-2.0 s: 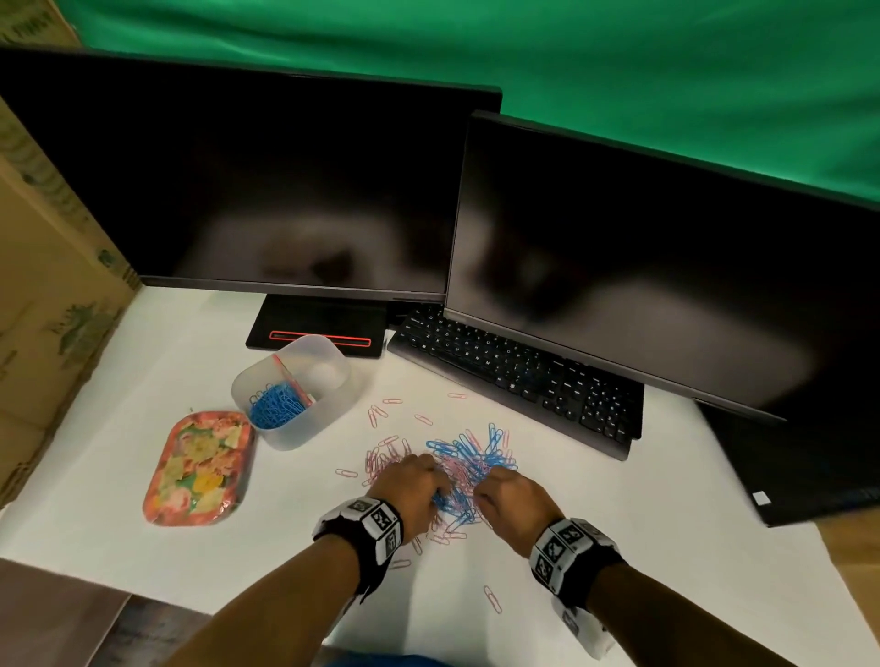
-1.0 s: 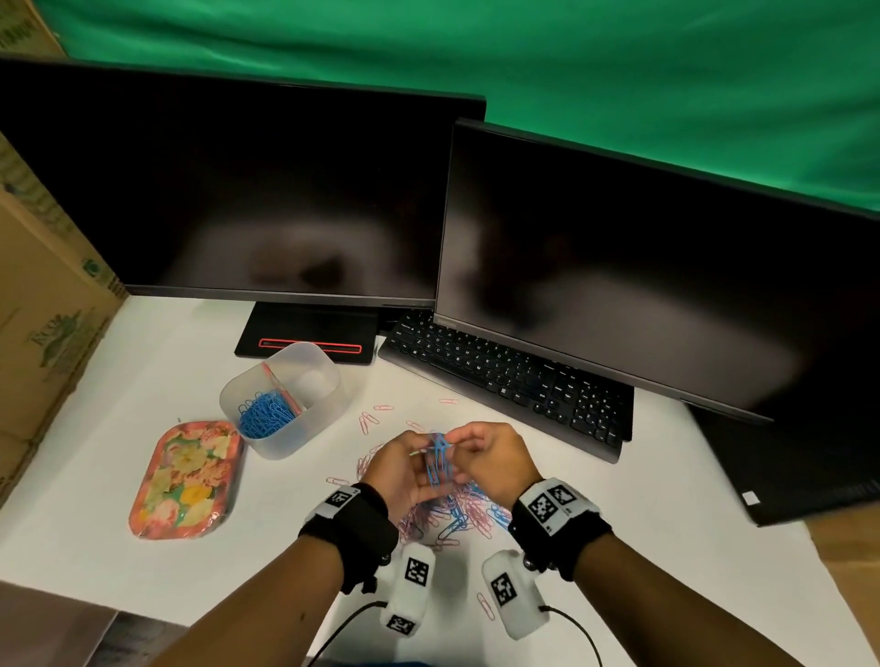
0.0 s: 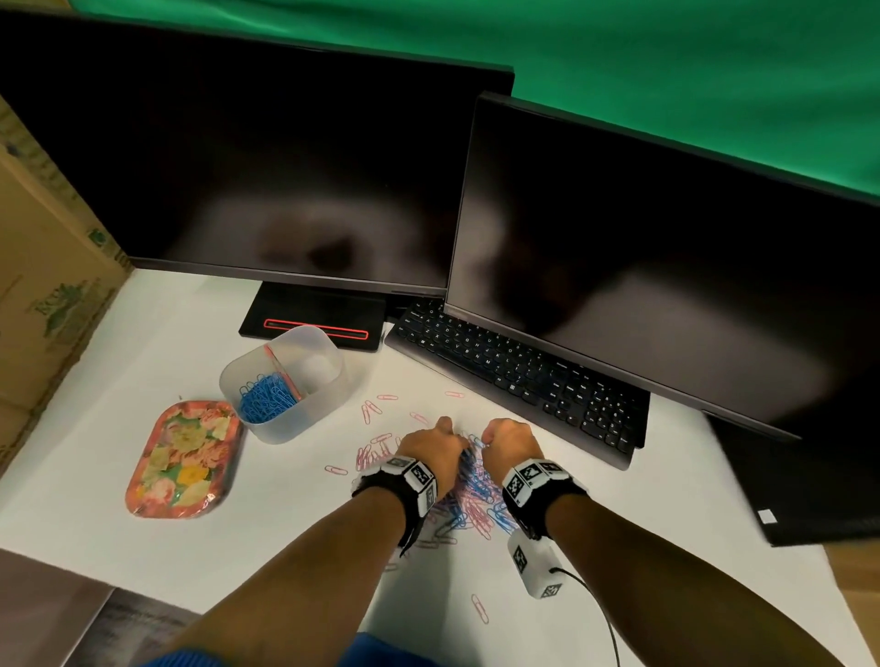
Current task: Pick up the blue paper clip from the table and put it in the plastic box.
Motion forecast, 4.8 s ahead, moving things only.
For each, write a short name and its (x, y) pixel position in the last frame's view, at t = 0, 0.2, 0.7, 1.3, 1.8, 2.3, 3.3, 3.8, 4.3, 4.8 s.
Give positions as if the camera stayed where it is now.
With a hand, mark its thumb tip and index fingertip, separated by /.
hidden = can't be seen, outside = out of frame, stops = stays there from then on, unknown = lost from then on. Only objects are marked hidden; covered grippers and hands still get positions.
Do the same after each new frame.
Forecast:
bunch of blue paper clips: hidden hidden hidden (406, 430) (327, 396) hidden hidden hidden hidden hidden
bunch of blue paper clips: hidden hidden hidden (482, 446) (363, 405) hidden hidden hidden hidden hidden
left hand: (443, 465)/(459, 449) (438, 460)/(448, 448) (437, 463)/(443, 449) (439, 454)/(438, 440) (324, 406)/(330, 411) (249, 376)/(249, 380) (419, 459)/(429, 446) (423, 453)/(423, 441) (410, 438)/(405, 430) (409, 436)/(409, 432)
right hand: (491, 448)/(489, 439) (500, 455)/(490, 439) (507, 462)/(497, 451) (489, 458)/(485, 456) (360, 406)/(360, 395) (289, 362)/(272, 356) (530, 484)/(516, 484) (503, 471)/(501, 464) (516, 483)/(496, 466) (514, 469)/(500, 471)

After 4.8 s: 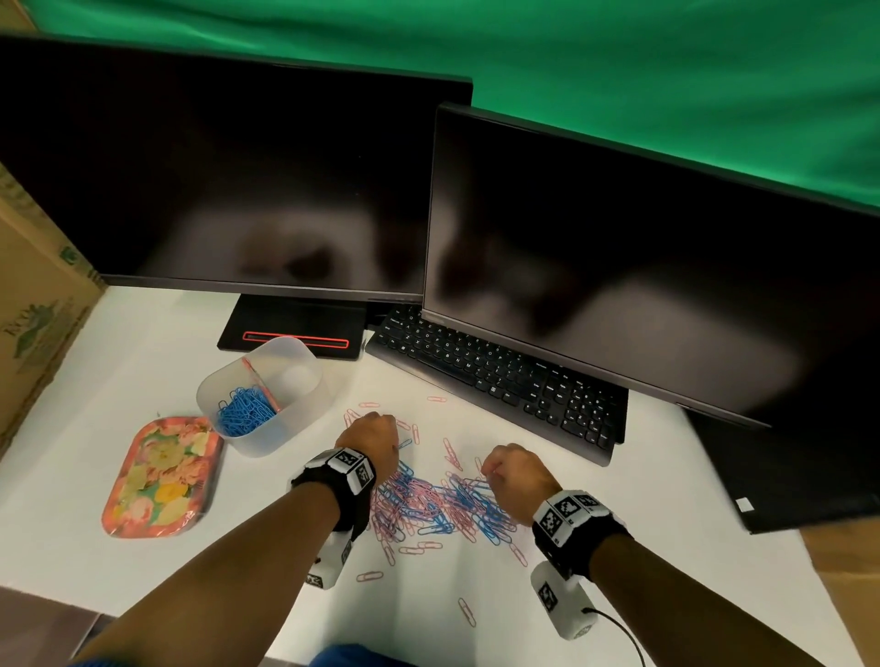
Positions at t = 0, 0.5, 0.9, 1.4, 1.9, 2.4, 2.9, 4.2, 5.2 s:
bunch of blue paper clips: (393, 442) (389, 439) hidden hidden hidden (384, 458) (390, 444) (216, 399) hidden
bunch of blue paper clips: hidden (521, 468) (511, 472) (499, 477) (486, 482) hidden hidden hidden hidden
left hand: (392, 442)/(392, 439) (367, 440)/(380, 433) (383, 436)/(395, 443) (377, 446)/(392, 438) (396, 477)/(409, 473) (393, 472)/(394, 469) (373, 457)/(386, 459) (193, 354)/(227, 366) (377, 485)/(391, 481)
right hand: (497, 470)/(483, 473) (512, 458)/(500, 449) (502, 480)/(481, 477) (493, 480)/(487, 487) (480, 477)/(459, 466) (478, 464)/(479, 472) (469, 481)/(461, 486) (243, 381)/(248, 399) (430, 513)/(427, 501)

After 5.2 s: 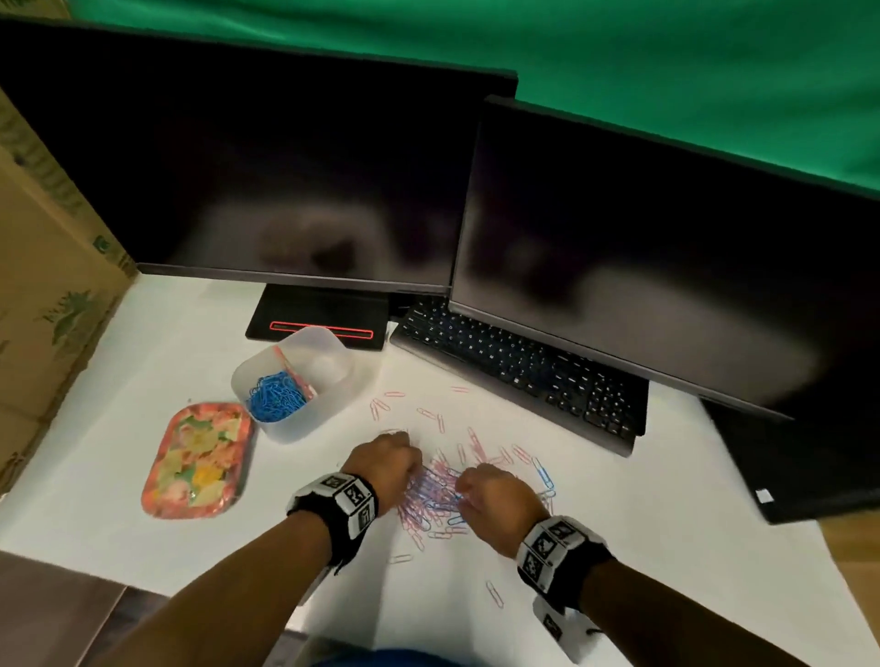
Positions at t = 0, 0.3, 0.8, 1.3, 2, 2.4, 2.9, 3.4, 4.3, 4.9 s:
left hand: (407, 472)/(419, 469) (395, 452)/(403, 453) (393, 462)/(399, 459) (401, 461)/(411, 454) (407, 437)/(420, 440) (401, 447)/(409, 446) (416, 465)/(423, 462) (408, 462)/(420, 461) (419, 450)/(435, 442) (425, 434)/(417, 451)
right hand: (460, 500)/(456, 489) (449, 495)/(448, 490) (485, 493)/(466, 482) (461, 482)/(446, 475) (443, 484)/(437, 479) (458, 488)/(437, 478) (467, 449)/(458, 453) (484, 436)/(475, 434) (477, 455)/(474, 460) (504, 471)/(498, 471)

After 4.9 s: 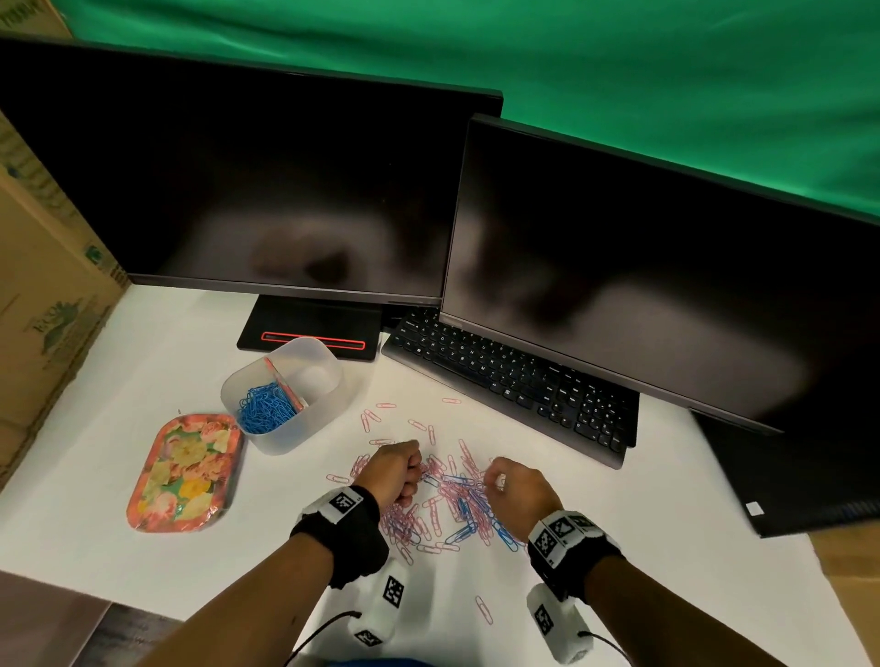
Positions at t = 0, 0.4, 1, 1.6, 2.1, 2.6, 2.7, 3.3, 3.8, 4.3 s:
bunch of blue paper clips: hidden hidden hidden (409, 454) (375, 441) (252, 406) (245, 396) hidden hidden hidden
bunch of blue paper clips: hidden hidden (491, 455) (474, 446) (459, 438) (312, 404) hidden hidden hidden hidden
left hand: (413, 446)/(404, 463) (460, 532)/(458, 533) (441, 492)/(442, 492) (403, 456)/(407, 459) (371, 432)/(371, 437) (250, 388)/(261, 386) (232, 373)/(246, 370) (344, 424)/(347, 424) (405, 515)/(407, 510) (394, 503)/(411, 500)
right hand: (493, 483)/(486, 483) (471, 476)/(464, 466) (477, 470)/(476, 471) (459, 456)/(458, 453) (444, 454)/(443, 453) (301, 398)/(286, 398) (283, 385)/(269, 390) (447, 407)/(424, 413) (506, 521)/(501, 525) (468, 500)/(470, 497)

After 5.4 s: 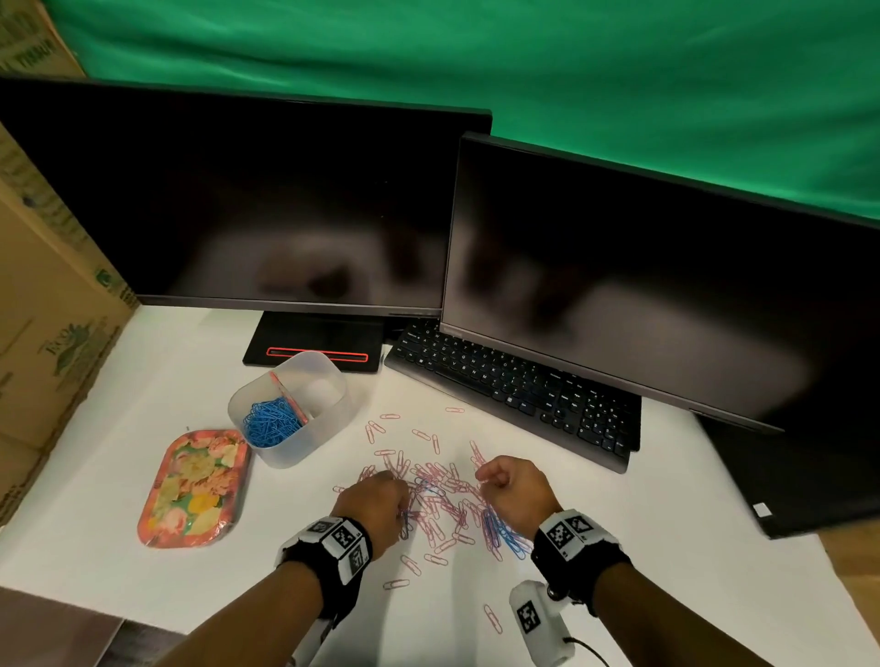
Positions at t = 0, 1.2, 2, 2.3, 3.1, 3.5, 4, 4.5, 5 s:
bunch of blue paper clips: hidden (392, 493) (417, 477) (426, 472) (470, 461) (441, 467) (450, 483) (483, 486) (472, 470)
left hand: (400, 507)/(405, 501) (402, 488)/(410, 476) (427, 478)/(436, 483) (421, 459)/(435, 459) (470, 455)/(475, 461) (445, 453)/(453, 452) (459, 464)/(468, 468) (507, 488)/(511, 489) (466, 462)/(466, 465)
right hand: (488, 485)/(478, 481) (494, 489)/(485, 481) (494, 516)/(498, 521) (486, 507)/(493, 511) (479, 472)/(483, 475) (526, 488)/(519, 495) (518, 533)/(524, 534) (521, 504)/(521, 511) (527, 541)/(525, 535)

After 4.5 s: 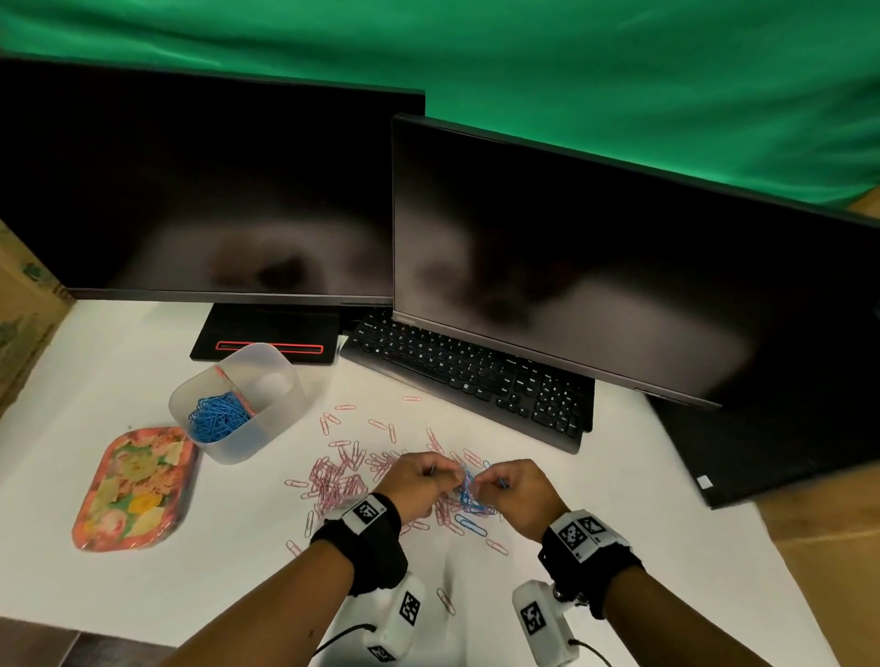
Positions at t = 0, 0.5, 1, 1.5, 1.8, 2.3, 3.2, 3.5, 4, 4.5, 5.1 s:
bunch of blue paper clips: (435, 472) (424, 456) (398, 464) (378, 469) (364, 457) (206, 412) hidden hidden hidden hidden hidden
bunch of blue paper clips: hidden hidden hidden hidden hidden hidden hidden hidden (458, 483) (454, 471) (448, 457)
left hand: (458, 472)/(462, 473) (418, 449)/(417, 451) (392, 455)/(402, 453) (372, 425)/(397, 441) (356, 418)/(389, 422) (183, 362)/(215, 375) (445, 489)/(456, 465) (420, 471)/(424, 464) (443, 477)/(461, 464) (436, 484)/(447, 464) (448, 465)/(459, 461)
right hand: (472, 488)/(471, 494) (480, 523)/(479, 518) (479, 514)/(469, 506) (441, 477)/(430, 467) (371, 440)/(356, 431) (460, 423)/(448, 416) (503, 478)/(494, 463) (500, 480)/(490, 459) (525, 474)/(509, 461) (519, 485)/(508, 485) (506, 497)/(507, 504)

